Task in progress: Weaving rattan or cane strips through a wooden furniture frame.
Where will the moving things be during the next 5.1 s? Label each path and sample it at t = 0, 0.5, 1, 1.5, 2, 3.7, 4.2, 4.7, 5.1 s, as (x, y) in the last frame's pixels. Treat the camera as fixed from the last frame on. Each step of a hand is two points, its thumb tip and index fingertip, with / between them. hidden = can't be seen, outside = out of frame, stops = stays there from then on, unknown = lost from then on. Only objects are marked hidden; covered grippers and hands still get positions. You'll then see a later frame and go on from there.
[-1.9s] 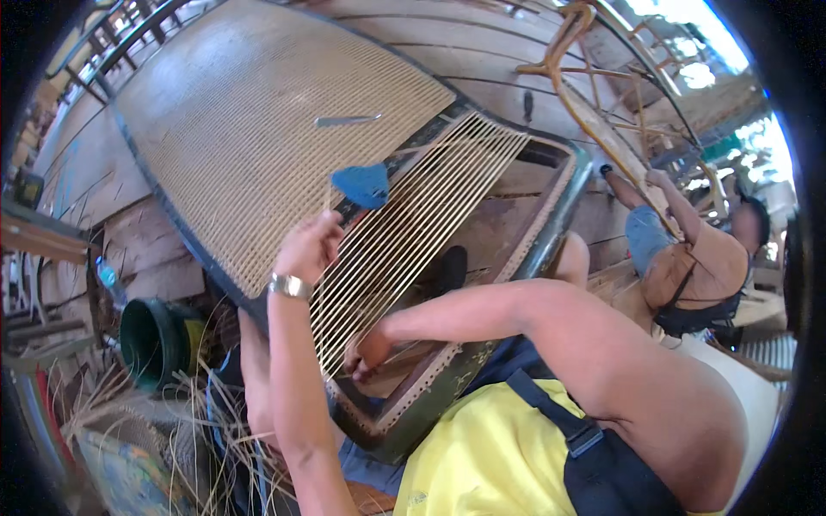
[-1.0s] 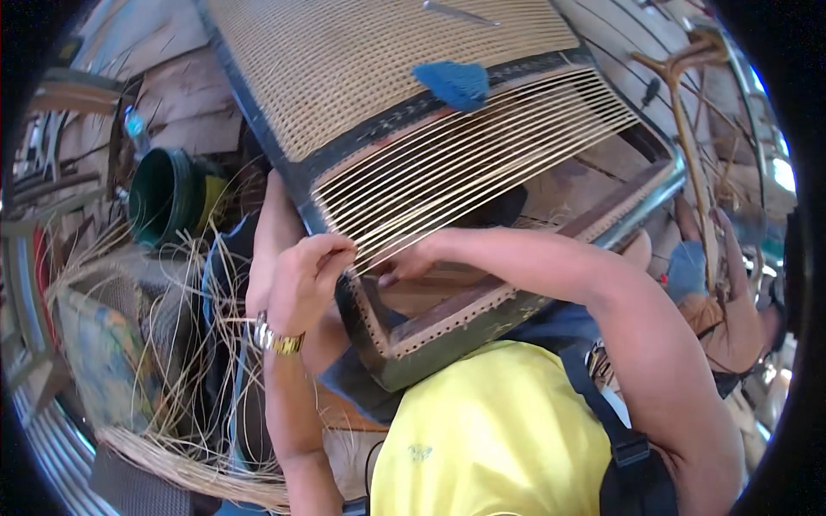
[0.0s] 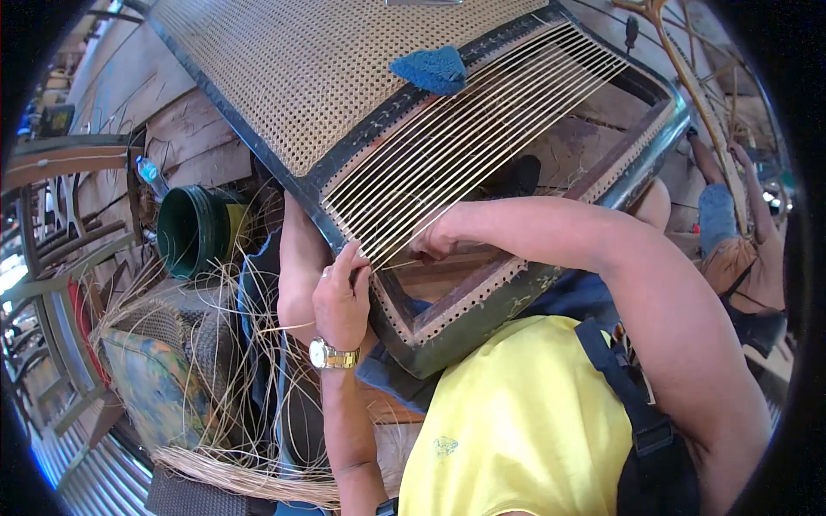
long thin cane strip: (391, 266) (434, 257) (436, 249) (535, 229) (578, 200) (569, 223) (571, 224) (574, 237) (575, 242)
left hand: (364, 267)/(357, 244) (401, 243)/(401, 240) (397, 232)/(397, 229) (451, 262)/(442, 244) (473, 263)/(469, 267) (435, 258)/(415, 248) (436, 258)/(419, 254) (448, 265)/(440, 263) (453, 266)/(447, 263)
right hand: (433, 244)/(427, 244) (488, 249)/(480, 246) (483, 237)/(473, 231) (635, 215)/(644, 210) (743, 176)/(744, 168) (628, 332)/(631, 329) (621, 328)/(626, 327) (663, 286)/(662, 287) (652, 311)/(652, 311)

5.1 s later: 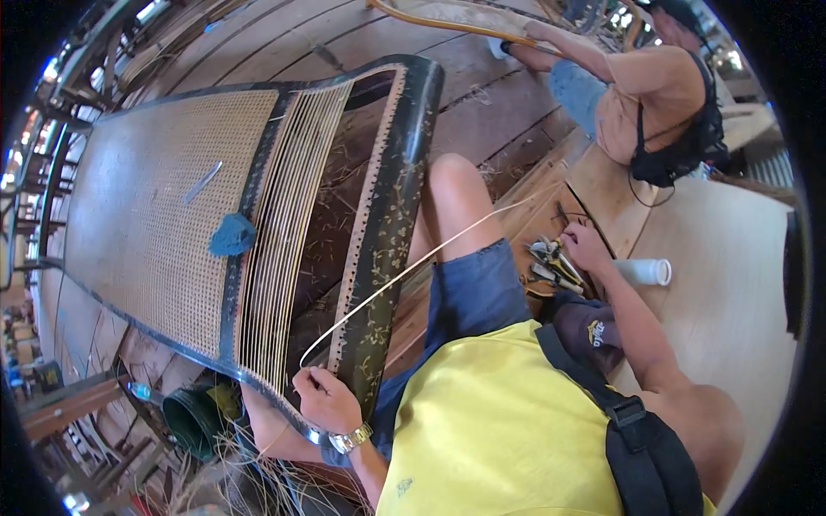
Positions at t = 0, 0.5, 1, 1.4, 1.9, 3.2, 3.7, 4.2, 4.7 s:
long thin cane strip: (403, 273) (379, 303) (406, 275) (416, 253) (402, 282) (328, 341) (329, 335) (329, 334) (322, 341)
awl with dark wooden handle: (328, 57) (328, 57) (328, 57) (328, 57) (328, 57) (199, 275) (242, 380) (253, 398) (241, 412)
left hand: (312, 370)/(311, 370) (318, 368)/(317, 368) (310, 370)/(309, 370) (304, 370)/(304, 371) (318, 371)/(319, 372) (332, 360)/(330, 367) (336, 356)/(331, 359) (337, 354)/(333, 359) (331, 354)/(332, 363)
right hand: (563, 236)/(566, 234) (493, 238)/(497, 231) (574, 193)/(578, 194) (594, 246)/(596, 247) (420, 82)/(425, 57) (207, 270)/(217, 263) (260, 387)/(257, 378) (276, 404)/(262, 388) (212, 429)/(221, 417)

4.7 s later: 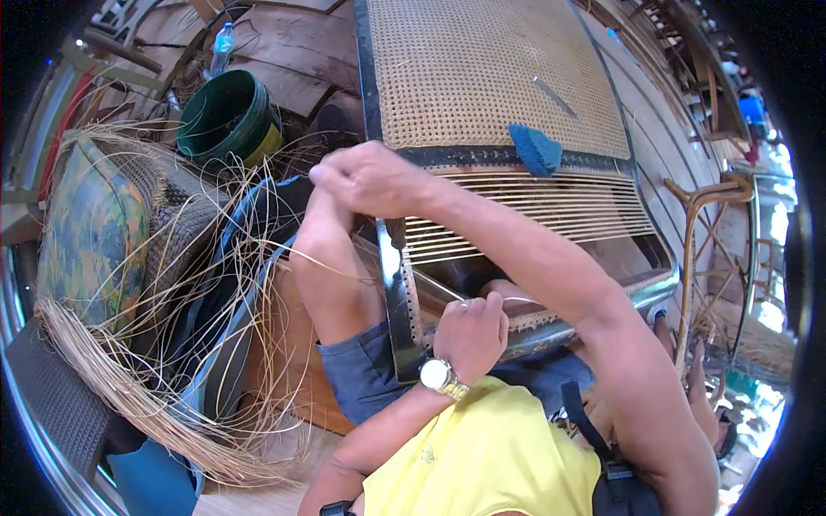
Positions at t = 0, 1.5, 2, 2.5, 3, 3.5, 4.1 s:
long thin cane strip: (514, 299) (518, 300) (539, 332) (491, 263) (482, 326) (452, 308) (409, 294)
left hand: (499, 310)/(491, 316) (514, 327)/(520, 290) (506, 321)/(514, 312) (493, 309)/(497, 294) (475, 320)/(481, 319) (398, 312)/(397, 305) (386, 303)/(379, 295)
right hand: (325, 179)/(341, 186) (534, 315)/(538, 309) (592, 345)/(588, 348) (522, 283)/(513, 276) (501, 332)/(493, 335) (467, 318)/(465, 316) (422, 301)/(424, 303)

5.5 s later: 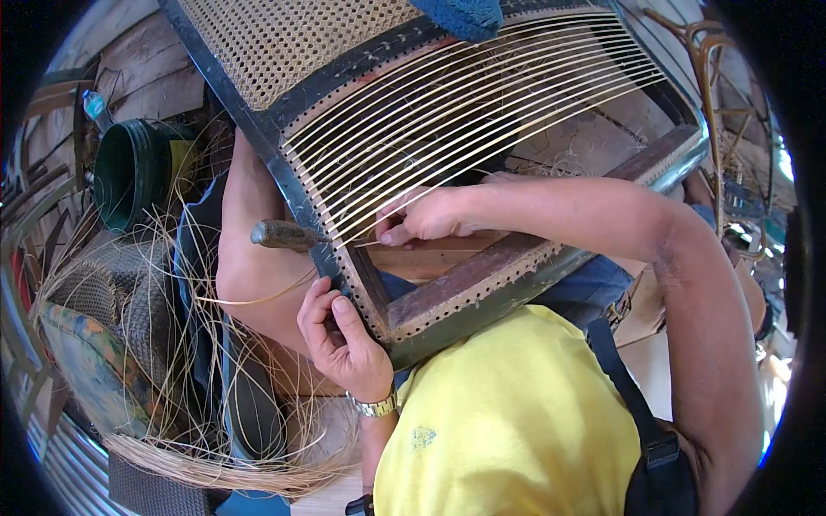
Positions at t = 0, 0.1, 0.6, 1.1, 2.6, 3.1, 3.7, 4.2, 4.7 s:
long thin cane strip: (369, 244) (369, 244) (364, 248) (361, 248) (354, 248) (354, 245) (355, 244) (348, 244) (350, 236)
left hand: (341, 300)/(335, 294) (342, 299)/(336, 293) (342, 299)/(335, 293) (344, 297)/(337, 291) (345, 272)/(325, 261) stops
right hand: (382, 245)/(382, 246) (384, 247)/(381, 248) (370, 252)/(367, 251) (369, 253)/(367, 252) (359, 252)/(355, 246) (362, 252)/(361, 243) (358, 249)/(368, 243) (352, 254)/(357, 248) (359, 239)/(354, 235)

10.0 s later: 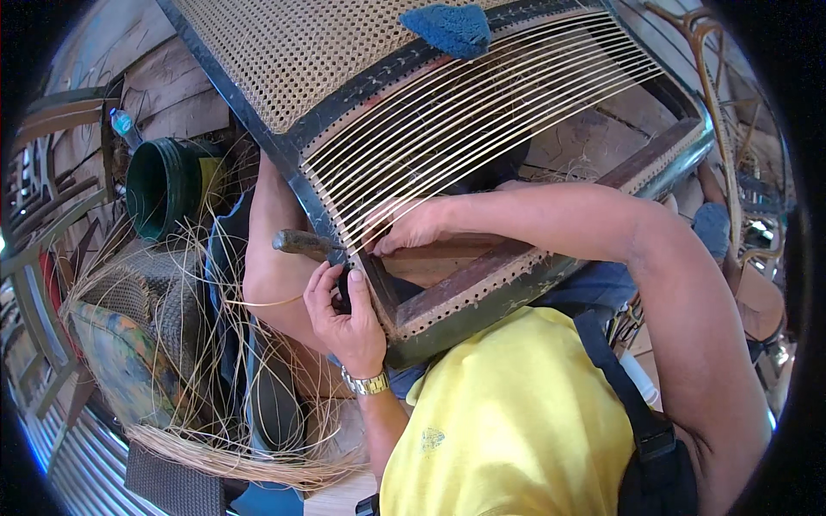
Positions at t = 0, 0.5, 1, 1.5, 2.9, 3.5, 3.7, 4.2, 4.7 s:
long thin cane strip: (368, 252) (364, 251) (364, 253) (370, 251) (277, 264) (320, 254) (304, 255) (329, 252) (275, 272)
left hand: (353, 274)/(340, 268) (356, 274)/(339, 269) (356, 275)/(339, 270) (356, 273)/(337, 268) (307, 258)/(305, 255) (113, 393)/(119, 361) (264, 291)/(258, 271) (323, 251)/(316, 249) (223, 299)/(226, 300)
right hand: (375, 258)/(368, 254) (371, 253)/(370, 246) (368, 258)/(374, 256) (376, 259)/(382, 255) (410, 224)/(402, 224) (363, 238)/(379, 245) (365, 242)/(374, 243) (373, 252)/(381, 254) (404, 258)/(416, 257)

